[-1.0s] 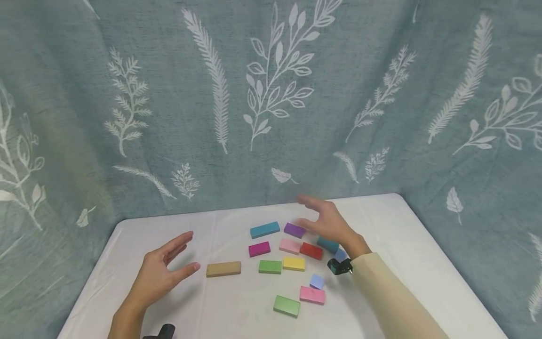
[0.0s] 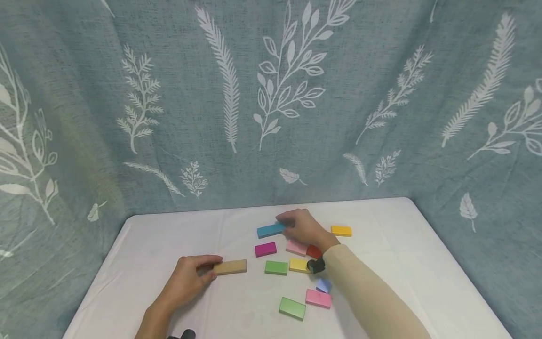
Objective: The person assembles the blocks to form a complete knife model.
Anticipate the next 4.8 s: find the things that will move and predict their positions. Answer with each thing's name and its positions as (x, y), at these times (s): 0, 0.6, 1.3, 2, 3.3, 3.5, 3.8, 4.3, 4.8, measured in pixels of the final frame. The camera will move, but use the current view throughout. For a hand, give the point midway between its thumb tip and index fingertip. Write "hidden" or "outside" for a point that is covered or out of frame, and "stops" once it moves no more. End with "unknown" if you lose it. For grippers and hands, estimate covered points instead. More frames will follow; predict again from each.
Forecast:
long tan wooden block: (229, 267) (188, 268) (212, 267) (226, 269) stops
long blue block: (272, 230) (249, 248) (259, 265) (264, 266) (261, 267) stops
green block: (276, 267) (276, 267) hidden hidden hidden hidden hidden (300, 274) (302, 277)
left hand: (211, 264) (169, 268) (192, 263) (209, 265) stops
right hand: (269, 223) (250, 243) (258, 259) stops

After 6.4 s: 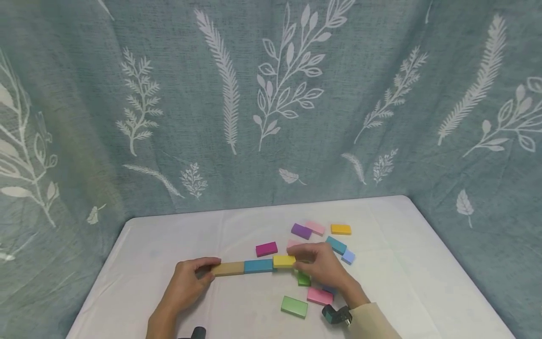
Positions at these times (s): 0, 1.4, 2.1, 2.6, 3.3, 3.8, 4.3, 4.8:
green block: (304, 275) (304, 275) (304, 275) (304, 275) (302, 282) (305, 281) (313, 271) (318, 264)
right hand: (280, 256) (283, 258) (281, 258) (281, 259) (291, 269) (296, 273) (306, 265) (311, 260)

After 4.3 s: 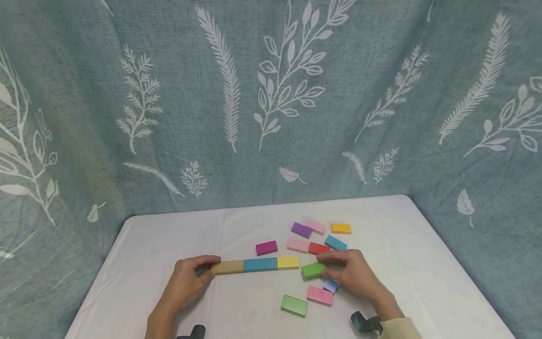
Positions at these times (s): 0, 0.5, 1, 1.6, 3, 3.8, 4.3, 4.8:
red block: (319, 249) (319, 249) (319, 249) (319, 249) (319, 249) (317, 245) (320, 246) (335, 253)
short teal block: (336, 243) (336, 243) (336, 243) (336, 243) (336, 243) (333, 232) stops
right hand: (307, 264) (311, 259) (306, 258) (303, 257) (312, 254) (314, 241) (313, 241) (328, 248)

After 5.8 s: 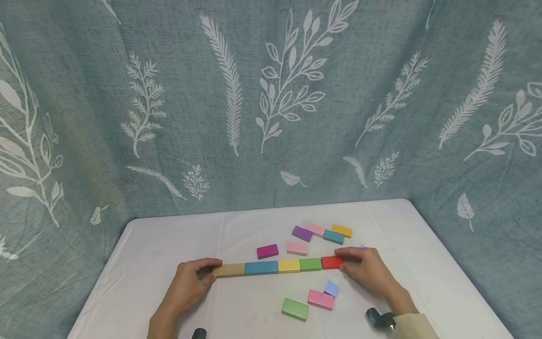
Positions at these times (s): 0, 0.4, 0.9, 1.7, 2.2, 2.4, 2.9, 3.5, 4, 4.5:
right hand: (324, 258) (323, 258) (323, 258) (327, 258) (332, 263) (328, 261) (330, 262) (349, 292) (329, 299) (317, 296)

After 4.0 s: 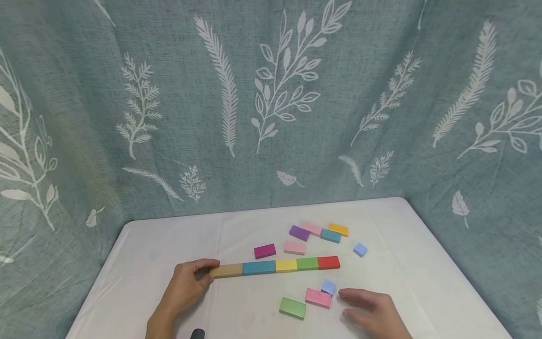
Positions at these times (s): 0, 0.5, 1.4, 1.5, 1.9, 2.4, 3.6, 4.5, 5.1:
bright pink block: (318, 298) (318, 298) (313, 289) (310, 284) (292, 280) (291, 282) (289, 277) stops
right hand: (326, 298) (315, 295) (307, 284) (304, 278) (287, 273) (281, 277) (276, 274) (277, 274) (308, 289)

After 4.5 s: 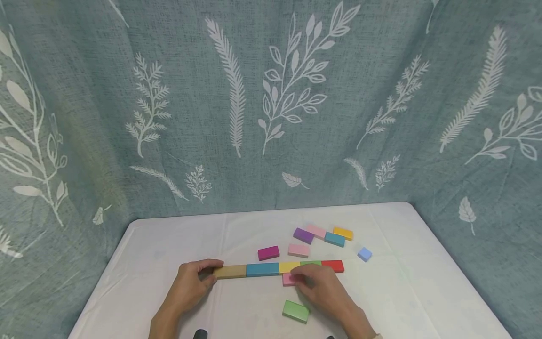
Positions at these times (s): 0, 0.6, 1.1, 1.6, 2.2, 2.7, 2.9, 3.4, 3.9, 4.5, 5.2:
green block: (296, 311) (296, 311) (296, 311) (296, 311) (294, 310) (296, 300) (297, 298) (296, 296) (295, 292) stops
right hand: (280, 276) (312, 292) (321, 307) (294, 307) (286, 310) (287, 293) (287, 290) (285, 293) (283, 288) (283, 287) (303, 264)

